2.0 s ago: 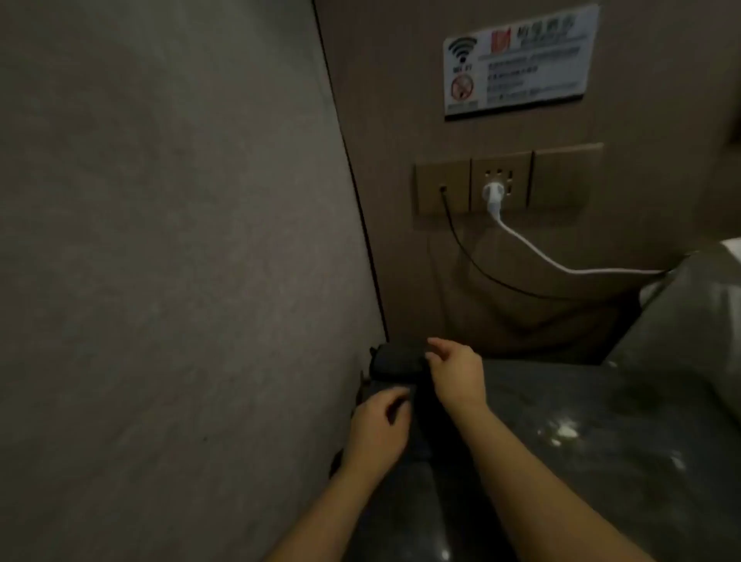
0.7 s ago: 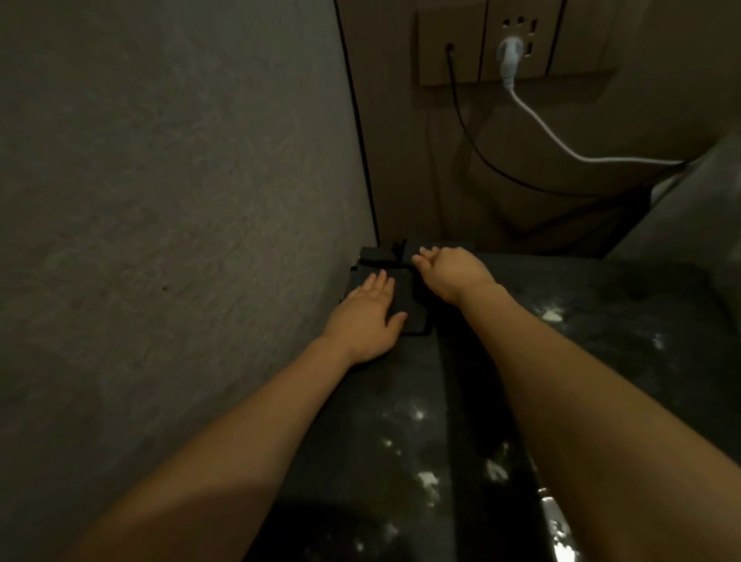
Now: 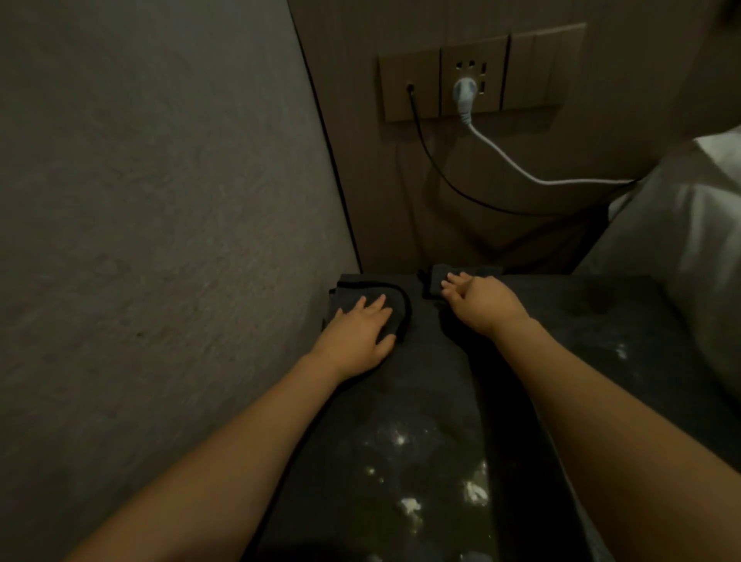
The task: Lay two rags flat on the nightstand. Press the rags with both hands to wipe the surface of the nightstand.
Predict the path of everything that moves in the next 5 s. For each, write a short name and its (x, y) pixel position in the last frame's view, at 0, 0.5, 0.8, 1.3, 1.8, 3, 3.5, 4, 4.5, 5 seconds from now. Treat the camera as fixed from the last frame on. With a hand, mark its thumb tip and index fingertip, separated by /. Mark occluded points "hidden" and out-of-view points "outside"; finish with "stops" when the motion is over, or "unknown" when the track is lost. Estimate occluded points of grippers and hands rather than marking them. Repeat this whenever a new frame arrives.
dark gray rag with black trim: (370, 311) (326, 270) (332, 266) (324, 245) (373, 294) stops
dark gray rag with black loop: (464, 282) (413, 285) (383, 336) (373, 329) (475, 283) (502, 292) (617, 300) (598, 315) (462, 312) (483, 331)
left hand: (392, 332)/(388, 303) (307, 252)/(301, 241) (316, 245)/(315, 236) (307, 224)/(314, 219) (383, 313)/(396, 288) (501, 311)/(495, 270) (616, 316)/(605, 274) (595, 343)/(588, 289) (459, 338)/(456, 287) (485, 357)/(477, 301)
right hand: (450, 287)/(446, 274) (389, 300)/(390, 279) (362, 352)/(353, 326) (352, 345)/(347, 319) (456, 298)/(450, 276) (507, 296)/(496, 271) (628, 303)/(610, 271) (604, 322)/(599, 287) (462, 314)/(459, 286) (483, 330)/(476, 299)

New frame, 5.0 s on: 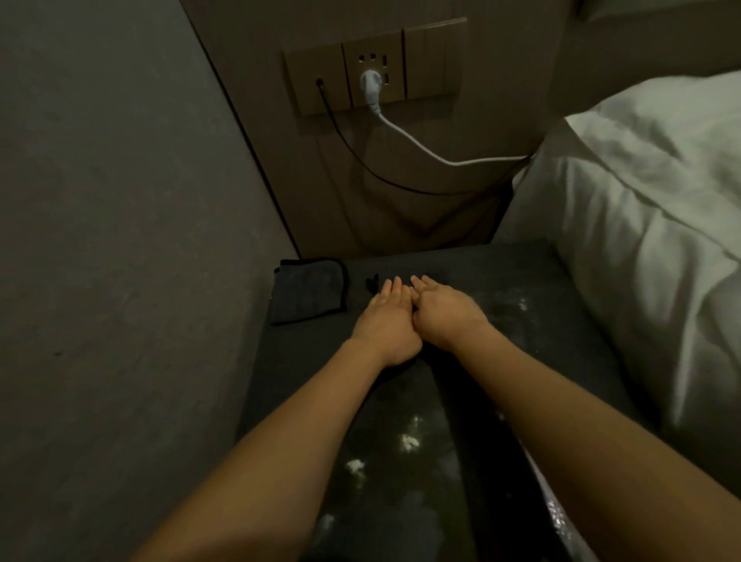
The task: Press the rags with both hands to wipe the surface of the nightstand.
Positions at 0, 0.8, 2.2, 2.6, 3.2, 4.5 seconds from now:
dark gray rag with black loop: (411, 304) (537, 298) (328, 328) (307, 353) (298, 361) (557, 330)
left hand: (413, 327)/(404, 278) (545, 323)/(529, 275) (285, 284)/(297, 285) (308, 295)/(321, 285) (294, 384)/(286, 333) (556, 349)/(542, 302)
right hand: (409, 303)/(403, 276) (544, 302)/(531, 272) (305, 342)/(310, 304) (284, 371)/(289, 352) (305, 364)/(293, 331) (563, 340)/(552, 312)

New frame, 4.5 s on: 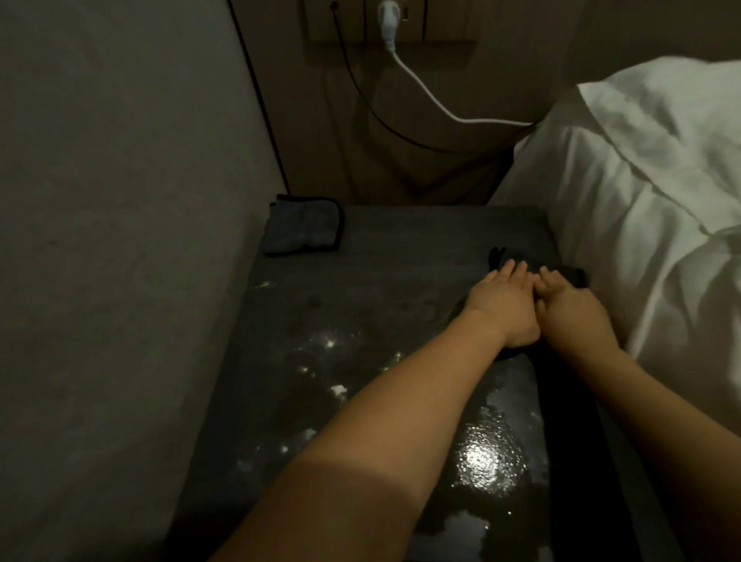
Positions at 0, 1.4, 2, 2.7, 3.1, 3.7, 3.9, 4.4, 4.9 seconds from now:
dark gray rag with black loop: (536, 290) (304, 306) (529, 286) (499, 308) (338, 298) (256, 317) (287, 327) (472, 316) (552, 329)
left hand: (533, 305)/(526, 263) (307, 334)/(297, 280) (534, 308)/(522, 260) (502, 331)/(494, 282) (338, 324)/(332, 272) (263, 350)/(252, 296) (290, 359)/(282, 302) (482, 350)/(465, 294) (555, 363)/(545, 306)
right hand: (540, 299)/(534, 274) (309, 310)/(300, 278) (537, 290)/(524, 260) (505, 315)/(498, 282) (339, 301)/(337, 274) (257, 322)/(257, 295) (285, 326)/(283, 301) (481, 321)/(468, 292) (563, 339)/(544, 307)

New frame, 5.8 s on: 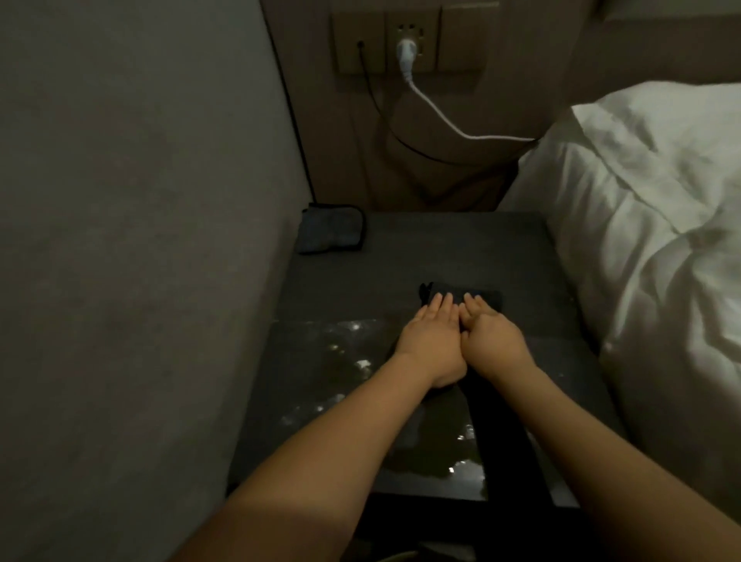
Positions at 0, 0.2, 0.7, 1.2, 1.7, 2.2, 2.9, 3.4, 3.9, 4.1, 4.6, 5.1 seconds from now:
dark gray rag with black loop: (461, 315) (393, 311) (298, 308) (301, 336) (440, 331) (538, 329) (541, 354) (476, 354) (322, 349) (286, 350) (321, 371) (505, 364)
left hand: (460, 340)/(455, 294) (393, 336)/(388, 287) (301, 337)/(293, 289) (307, 365)/(298, 313) (448, 358)/(437, 306) (545, 364)/(532, 309) (548, 387)/(537, 331) (479, 388)/(470, 332) (326, 387)/(319, 330) (291, 387)/(283, 331) (329, 417)/(322, 349) (515, 407)/(502, 343)
right hand: (463, 324)/(460, 297) (395, 311)/(393, 290) (296, 309)/(297, 288) (302, 339)/(300, 314) (445, 333)/(437, 306) (546, 335)/(532, 307) (548, 363)/(539, 331) (478, 361)/(471, 333) (320, 354)/(323, 332) (285, 357)/(288, 332) (324, 374)/(321, 347) (512, 370)/(500, 342)

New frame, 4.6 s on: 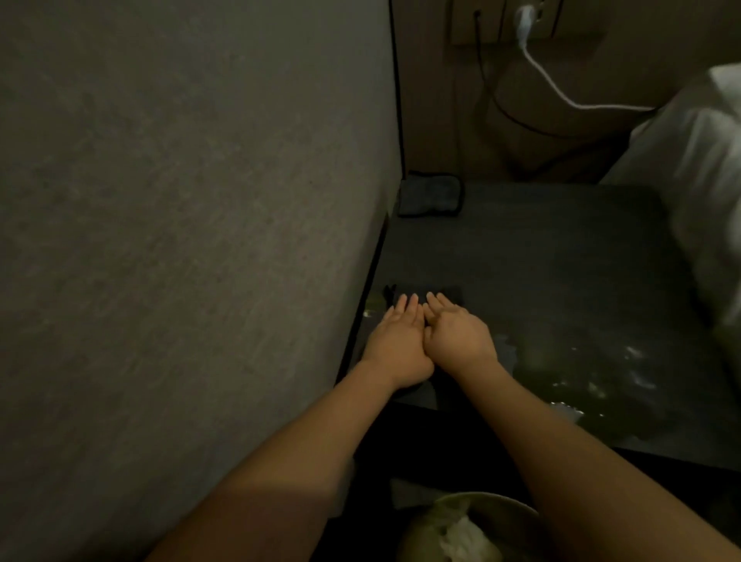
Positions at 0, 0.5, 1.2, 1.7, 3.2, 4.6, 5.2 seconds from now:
dark gray rag with black loop: (423, 314) (605, 326) (649, 277) (644, 276) (405, 296) (655, 332) (668, 334)
left hand: (429, 353)/(423, 296) (614, 365)/(604, 306) (657, 304)/(646, 256) (651, 305)/(641, 256) (405, 322)/(401, 277) (661, 367)/(648, 309) (677, 371)/(660, 313)
right hand: (426, 316)/(421, 295) (614, 331)/(600, 306) (664, 276)/(648, 255) (655, 275)/(640, 258) (404, 296)/(405, 280) (682, 335)/(640, 311) (690, 335)/(657, 313)

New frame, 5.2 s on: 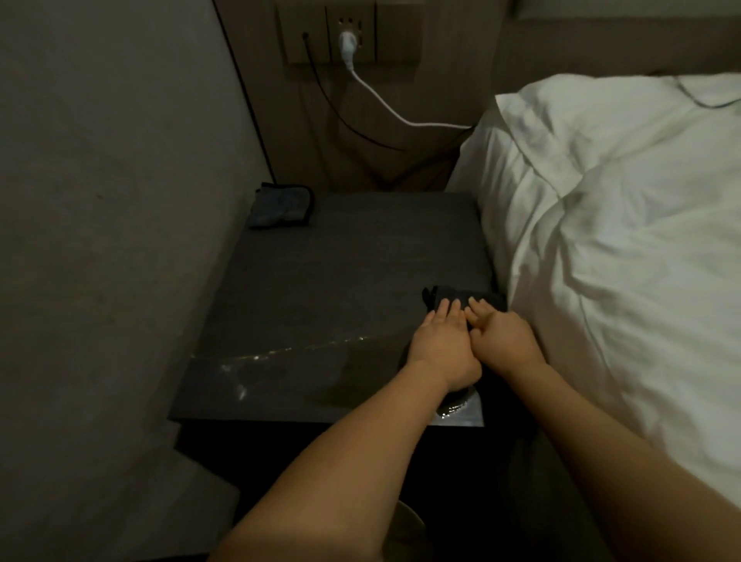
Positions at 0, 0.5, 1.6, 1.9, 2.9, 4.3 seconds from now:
dark gray rag with black loop: (464, 317) (446, 344) (216, 349) (235, 359) (462, 353) (311, 347)
left hand: (470, 349)/(462, 300) (442, 390)/(440, 326) (218, 389)/(212, 332) (242, 395)/(235, 339) (465, 390)/(456, 335) (304, 384)/(305, 327)
right hand: (470, 317)/(462, 300) (448, 356)/(444, 325) (213, 358)/(218, 330) (237, 363)/(237, 336) (470, 368)/(460, 333) (310, 351)/(316, 325)

